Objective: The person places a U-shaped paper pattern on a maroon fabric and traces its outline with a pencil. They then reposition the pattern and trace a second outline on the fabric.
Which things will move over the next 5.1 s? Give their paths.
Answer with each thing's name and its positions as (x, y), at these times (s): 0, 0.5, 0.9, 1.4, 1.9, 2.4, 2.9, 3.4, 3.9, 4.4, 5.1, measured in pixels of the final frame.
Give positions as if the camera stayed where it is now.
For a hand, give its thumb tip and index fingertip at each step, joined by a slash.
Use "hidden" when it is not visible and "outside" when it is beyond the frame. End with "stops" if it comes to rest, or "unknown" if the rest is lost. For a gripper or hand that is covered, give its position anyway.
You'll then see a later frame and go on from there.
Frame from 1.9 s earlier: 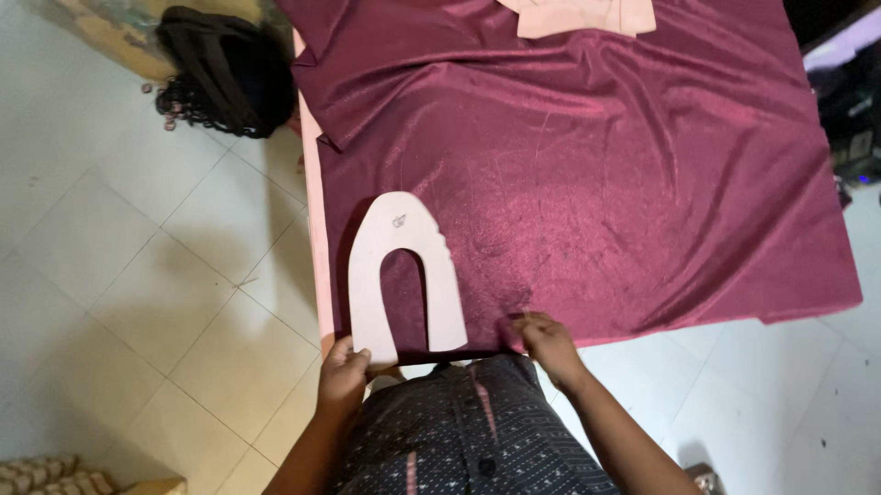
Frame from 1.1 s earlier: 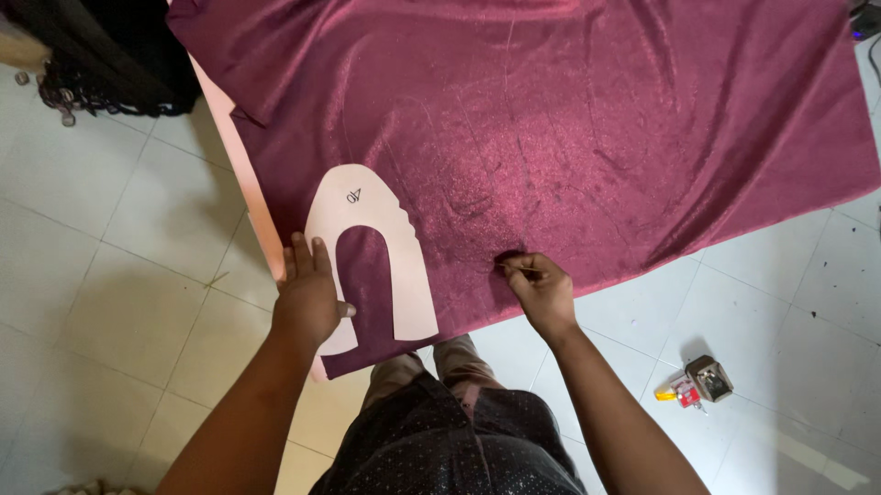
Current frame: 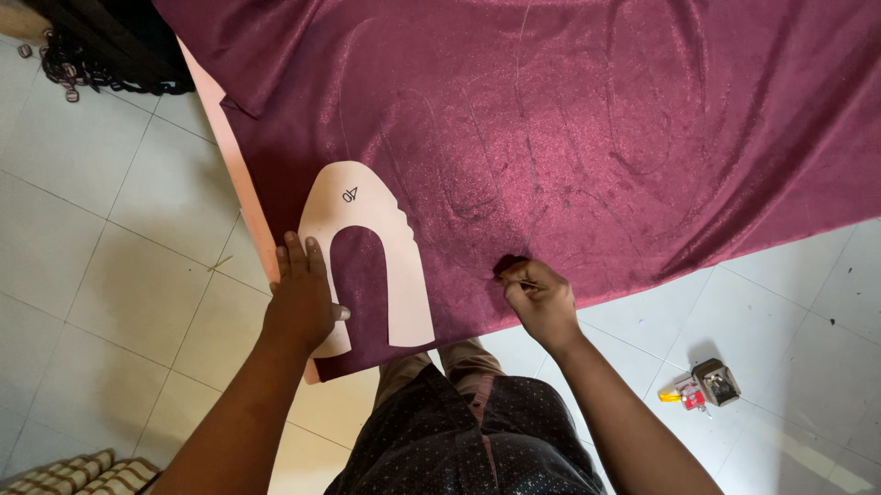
thin yellow pencil: (523, 283) (524, 282) (522, 283) (603, 259) (518, 181) (416, 31) (413, 42) (411, 39) (411, 39) (573, 114) (594, 148)
left hand: (348, 312)/(307, 239) (347, 311)/(307, 238) (346, 312)/(307, 238) (350, 297)/(308, 236) (372, 117)/(357, 84) (392, 92)/(352, 23) (393, 96)/(362, 28) (393, 94)/(361, 27) (394, 96)/(361, 27) (389, 88)/(357, 22) (385, 90)/(352, 21)
right hand: (510, 281)/(510, 278) (511, 280)/(509, 275) (509, 281)/(507, 278) (583, 253)/(583, 250) (497, 179)/(497, 172) (400, 38)/(399, 30) (393, 44)/(392, 38) (394, 42)/(392, 37) (391, 41)/(389, 37) (551, 108)/(556, 103) (575, 137)/(583, 135)

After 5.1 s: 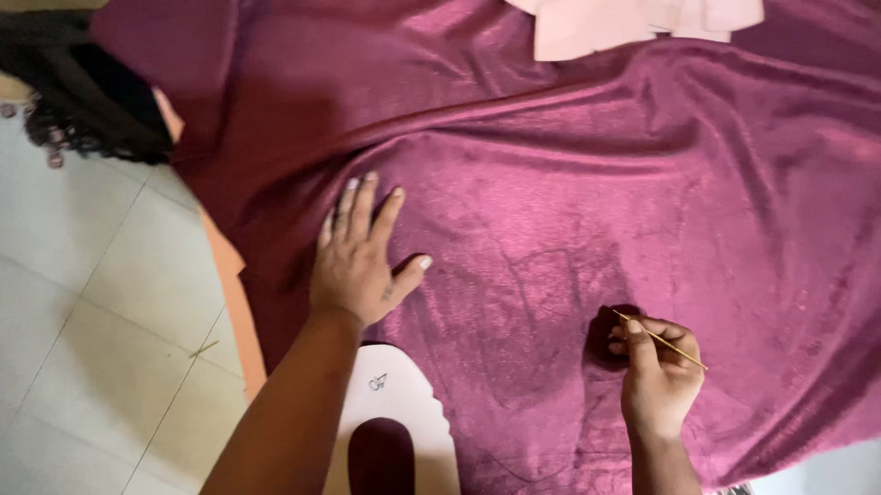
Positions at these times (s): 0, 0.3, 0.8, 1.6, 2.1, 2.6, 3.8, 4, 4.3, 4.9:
thin yellow pencil: (659, 340) (685, 259) (716, 92) (669, 179) (674, 181) (700, 182) (673, 185) stops
left hand: (425, 260)/(394, 186) (424, 264)/(393, 191) (424, 263)/(396, 191) (424, 265)/(396, 194) (423, 264)/(396, 194) (455, 266)/(435, 215) (631, 227)/(637, 126) stops
right hand: (637, 322)/(645, 319) (671, 252)/(672, 250) (707, 81)/(704, 82) (641, 171)/(647, 166) (649, 177)/(653, 172) (675, 175)/(682, 169) (647, 179)/(648, 174) stops

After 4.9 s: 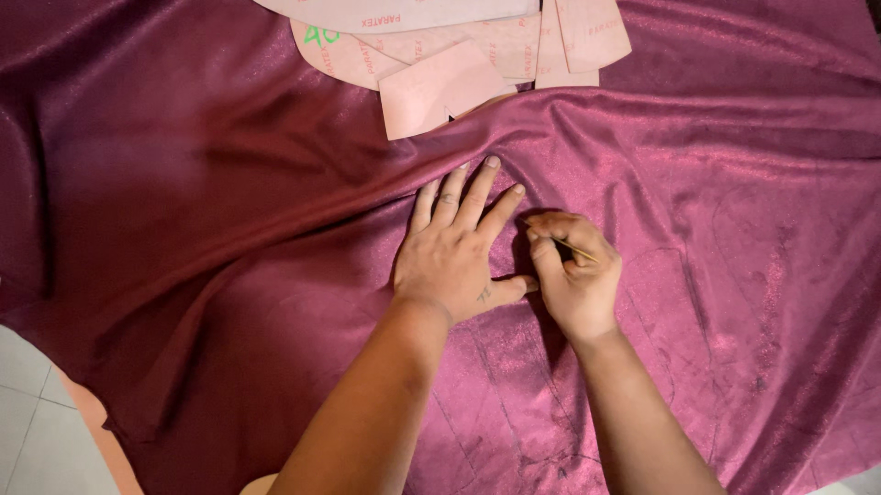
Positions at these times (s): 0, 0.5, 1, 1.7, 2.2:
thin yellow pencil: (564, 243) (730, 435) (755, 470) outside outside
left hand: (529, 290)/(516, 183) (530, 285)/(514, 183) (530, 281)/(510, 189) outside/(697, 456) outside/(702, 455)
right hand: (540, 238)/(540, 233) (697, 405)/(700, 402) (742, 453)/(737, 449) outside outside

